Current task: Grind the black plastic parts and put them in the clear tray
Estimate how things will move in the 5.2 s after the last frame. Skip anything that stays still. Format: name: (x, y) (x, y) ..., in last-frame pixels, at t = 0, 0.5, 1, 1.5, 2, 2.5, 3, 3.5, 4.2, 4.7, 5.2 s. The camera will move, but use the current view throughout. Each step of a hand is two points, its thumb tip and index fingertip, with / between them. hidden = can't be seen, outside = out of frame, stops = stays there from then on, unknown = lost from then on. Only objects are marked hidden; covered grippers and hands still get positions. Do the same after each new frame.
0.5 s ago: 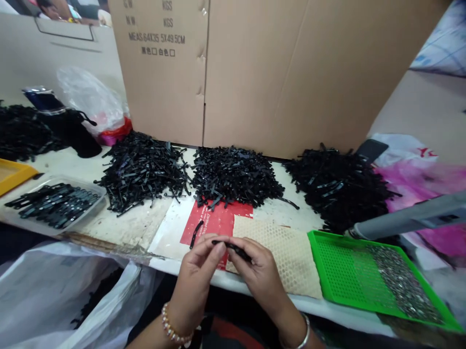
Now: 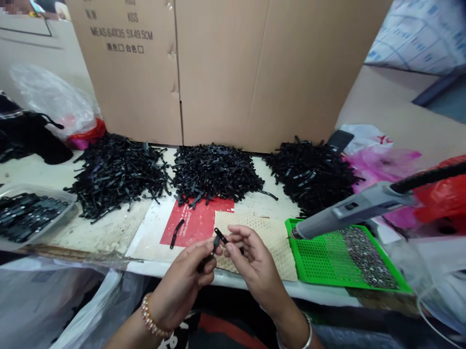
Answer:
black plastic arms assembly: (217, 244) (224, 244) (222, 239) (188, 238) (181, 230) (211, 244) (232, 238) (231, 245) (238, 255) (239, 249) (239, 249)
branched black plastic connector: hidden hidden hidden (191, 204) (196, 184) (220, 220) (235, 219) (240, 225) stops
left hand: (219, 244)/(219, 252) (226, 248)/(219, 258) (224, 242)/(226, 250) (190, 229)/(193, 238) (180, 220)/(187, 229) (211, 234)/(216, 246) (233, 231)/(234, 244) (236, 235)/(235, 250) (244, 244)/(246, 261) (247, 239)/(246, 257) (246, 238)/(246, 256)
right hand: (232, 247)/(228, 230) (227, 253)/(224, 249) (227, 256)/(219, 250) (202, 205)/(190, 200) (196, 191)/(192, 174) (221, 225)/(225, 207) (241, 227)/(244, 222) (243, 228)/(246, 212) (245, 228)/(245, 215) stops

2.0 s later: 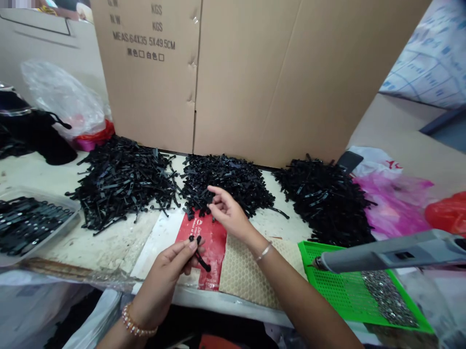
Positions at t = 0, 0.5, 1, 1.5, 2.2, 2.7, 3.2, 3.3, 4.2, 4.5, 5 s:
black plastic arms assembly: (199, 254) (234, 274) (256, 268) (254, 275) (264, 290) (263, 281) (263, 280) (262, 280) (264, 279) (263, 278) (249, 260)
branched black plastic connector: (212, 201) (242, 246) (256, 244) (261, 251) (265, 254) (265, 252) (264, 251) (263, 251) (266, 251) (265, 250) (249, 253)
left hand: (199, 243)/(204, 253) (234, 263)/(237, 276) (258, 261)/(257, 273) (260, 265)/(257, 280) (272, 278)/(271, 296) (273, 271)/(269, 289) (272, 270)/(269, 288) (272, 271)/(268, 287) (270, 270)/(270, 284) (268, 268)/(270, 284) (257, 257)/(247, 252)
right hand: (212, 208)/(208, 190) (244, 252)/(246, 231) (263, 254)/(265, 248) (266, 256)/(265, 236) (270, 258)/(267, 242) (269, 260)/(265, 241) (265, 256)/(262, 240) (265, 256)/(262, 240) (267, 257)/(264, 240) (266, 256)/(264, 239) (259, 264)/(257, 259)

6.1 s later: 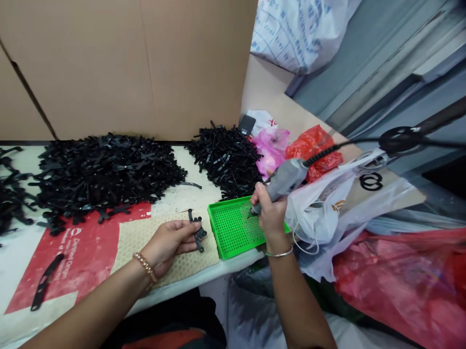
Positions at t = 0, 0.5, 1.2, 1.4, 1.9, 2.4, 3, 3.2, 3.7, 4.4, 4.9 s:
grey electric screwdriver: (280, 183) (278, 189) (276, 189) (275, 188) (269, 185) (240, 183) (241, 186) (241, 186) (235, 186) (286, 187) (281, 192)
left hand: (202, 225)/(200, 229) (204, 230)/(201, 228) (205, 231)/(202, 231) stops
right hand: (259, 186)/(266, 179) (261, 187)/(258, 186) (258, 189)/(256, 188) (255, 189)/(255, 191) (256, 180)/(247, 179) (225, 182)/(222, 180) (224, 185)/(221, 183) (224, 187)/(222, 183) (215, 189)/(215, 188) (270, 182)/(268, 181) (262, 190)/(262, 189)

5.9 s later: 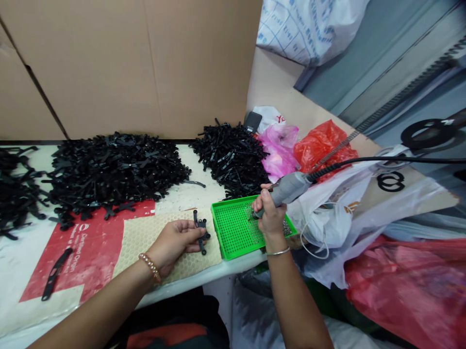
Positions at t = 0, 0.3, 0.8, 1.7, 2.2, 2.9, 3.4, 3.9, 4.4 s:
grey electric screwdriver: (284, 191) (282, 194) (258, 198) (253, 199) (249, 203) (293, 203) (290, 192) stops
right hand: (264, 189)/(265, 188) (262, 191)/(262, 190) (234, 199)/(230, 192) (228, 201)/(228, 195) (221, 206)/(221, 200) (257, 201)/(257, 191) (270, 192)/(269, 189) stops

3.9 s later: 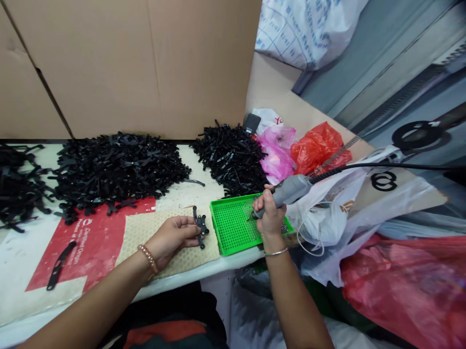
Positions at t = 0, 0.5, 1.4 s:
grey electric screwdriver: (286, 192) (284, 193) (254, 190)
right hand: (267, 190)/(267, 188) (264, 191)/(265, 189) (236, 186)/(234, 180)

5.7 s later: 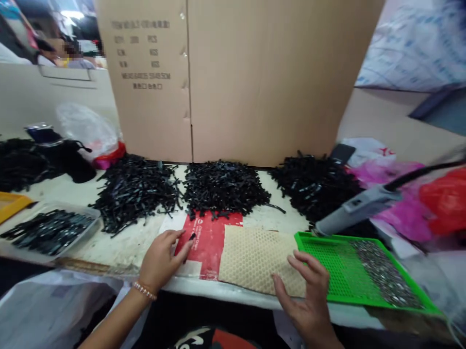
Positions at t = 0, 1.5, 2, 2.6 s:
curved black plastic strip: (186, 242) (189, 209) (204, 212) (204, 225)
left hand: (191, 242)/(188, 233) (189, 209)/(189, 211) (200, 212)/(195, 208) (204, 226)/(205, 223)
right hand: (281, 274)/(290, 258) (236, 191)/(222, 190) (221, 218)/(216, 212) (212, 216)/(210, 216)

